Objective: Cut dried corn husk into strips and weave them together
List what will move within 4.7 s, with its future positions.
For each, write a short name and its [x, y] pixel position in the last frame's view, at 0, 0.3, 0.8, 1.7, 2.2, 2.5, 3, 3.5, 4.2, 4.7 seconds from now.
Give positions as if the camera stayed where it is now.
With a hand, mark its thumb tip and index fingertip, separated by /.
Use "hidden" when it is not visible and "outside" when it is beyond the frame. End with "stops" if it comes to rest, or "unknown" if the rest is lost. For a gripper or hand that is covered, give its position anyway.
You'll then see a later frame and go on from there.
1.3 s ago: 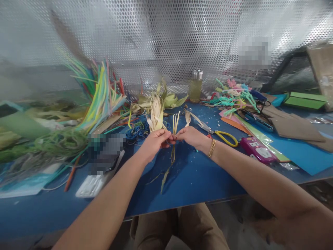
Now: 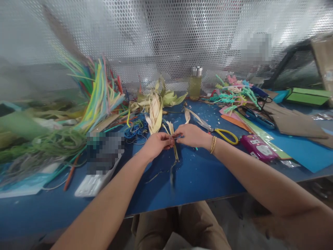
left hand: [177, 142]/[173, 142] [178, 142]/[170, 142] [175, 143]/[173, 140] [169, 142]/[171, 143] [170, 142]/[171, 143] [171, 141]/[171, 143] [171, 142]/[171, 143] [169, 142]/[169, 144] [171, 141]/[169, 146] [176, 135]/[172, 143]
right hand: [177, 139]/[174, 138] [180, 141]/[179, 142] [177, 139]/[172, 139] [178, 138]/[177, 139] [177, 137]/[177, 140] [175, 139]/[175, 138] [179, 134]/[177, 133] [179, 135]/[179, 137] [188, 140]/[187, 140] [186, 140]/[183, 143]

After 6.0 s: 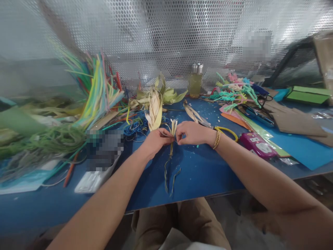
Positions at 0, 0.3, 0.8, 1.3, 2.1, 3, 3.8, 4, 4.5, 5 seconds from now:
bundle of corn husk strips: [172, 142] [172, 144] [171, 141] [171, 140] [174, 140] [180, 135] [174, 127] stops
left hand: [177, 140]/[171, 138] [175, 140]/[173, 138] [170, 137]/[173, 135] [170, 137]/[171, 135] [169, 140]/[170, 138] [177, 139]/[180, 142] [178, 131]/[178, 133] [179, 132]/[178, 133] [182, 134]/[180, 134] [181, 135]/[178, 136]
right hand: [179, 143]/[180, 143] [178, 135]/[174, 135] [177, 136]/[175, 138] [176, 135]/[176, 135] [183, 135]/[186, 138] [173, 129]/[177, 132] [176, 122]/[174, 126] [178, 121]/[173, 125] [178, 113]/[174, 119] [177, 111]/[174, 122]

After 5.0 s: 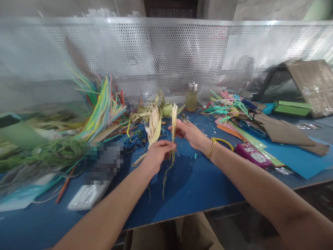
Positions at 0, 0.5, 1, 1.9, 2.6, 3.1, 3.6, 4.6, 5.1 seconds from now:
bundle of corn husk strips: [173, 139] [175, 141] [176, 141] [171, 138] [167, 136] [166, 134] [162, 135] [169, 138] [169, 139]
red and yellow scissors: [217, 141] [217, 141] [217, 141] [217, 141] [209, 143] [213, 142] [227, 132] [175, 130] [180, 129]
left hand: [179, 145]/[176, 147] [179, 143]/[176, 147] [177, 140]/[178, 145] [176, 144]/[176, 143] [174, 142]/[171, 135] [171, 141]/[169, 134] [167, 137]/[166, 133] [175, 142]/[172, 137] [173, 141]/[169, 134]
right hand: [174, 123]/[172, 133] [170, 129]/[175, 135] [171, 129]/[172, 133] [179, 126]/[179, 130] [209, 146]/[213, 142] [217, 144]/[214, 137] [228, 134]/[226, 128] [169, 136]/[175, 125] [172, 129]/[179, 125]

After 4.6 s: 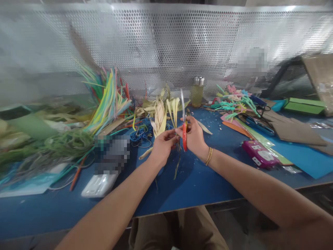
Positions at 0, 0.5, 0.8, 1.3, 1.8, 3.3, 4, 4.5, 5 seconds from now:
bundle of corn husk strips: [176, 133] [176, 134] [173, 132] [174, 134] [175, 135] [180, 142] [174, 140] [175, 142] [176, 142]
red and yellow scissors: [184, 125] [191, 124] [188, 127] [185, 131] [185, 132] [190, 129] [197, 123] [201, 141] [198, 141]
left hand: [182, 137]/[179, 132] [180, 136]/[176, 129] [179, 136]/[175, 131] [178, 134]/[174, 130] [175, 130]/[175, 133] [182, 142]/[180, 142] [176, 132]/[173, 134] [175, 133]/[173, 137] [176, 138]/[173, 133]
right hand: [176, 131]/[182, 120] [180, 124]/[187, 120] unknown

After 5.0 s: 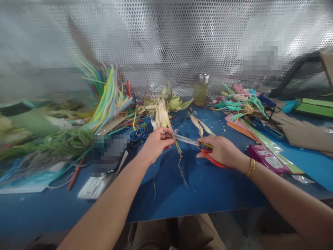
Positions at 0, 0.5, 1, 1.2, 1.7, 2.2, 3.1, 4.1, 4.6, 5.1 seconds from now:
left hand: [177, 141]/[173, 135] [177, 144]/[175, 134] [176, 144]/[177, 131] [178, 145]/[177, 132] [178, 145]/[177, 131] [178, 139]/[175, 131] [175, 140]/[175, 135] [178, 143]/[180, 139] [177, 139]/[175, 135] [178, 141]/[175, 136]
right hand: [197, 157]/[197, 144] [195, 158]/[196, 144] [194, 159]/[193, 147] [193, 160]/[194, 146] [193, 161]/[196, 151] [193, 158]/[199, 150] [193, 157]/[197, 148] [191, 163]/[195, 150] [193, 159]/[199, 153] [191, 159]/[196, 146]

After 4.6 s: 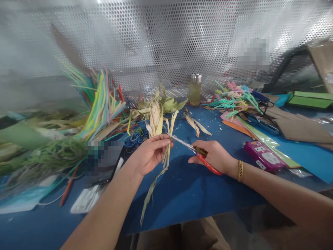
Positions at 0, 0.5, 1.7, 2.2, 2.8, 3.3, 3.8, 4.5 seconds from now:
bundle of corn husk strips: [169, 147] [170, 150] [169, 141] [170, 141] [163, 137] [175, 141] stops
red and yellow scissors: [196, 151] [193, 148] [216, 140] [224, 140] stops
left hand: [171, 143]/[169, 139] [172, 145]/[169, 139] [170, 143]/[171, 135] [170, 144]/[171, 134] [164, 138]/[165, 129] [176, 142]/[177, 137] [178, 144]/[179, 144] [178, 143]/[176, 142]
right hand: [189, 162]/[196, 155] [187, 162]/[191, 148] [219, 150]/[218, 137] [227, 145]/[232, 144] [177, 138]/[177, 146] [171, 130]/[173, 135] [181, 125]/[181, 126] [180, 128]/[185, 132]

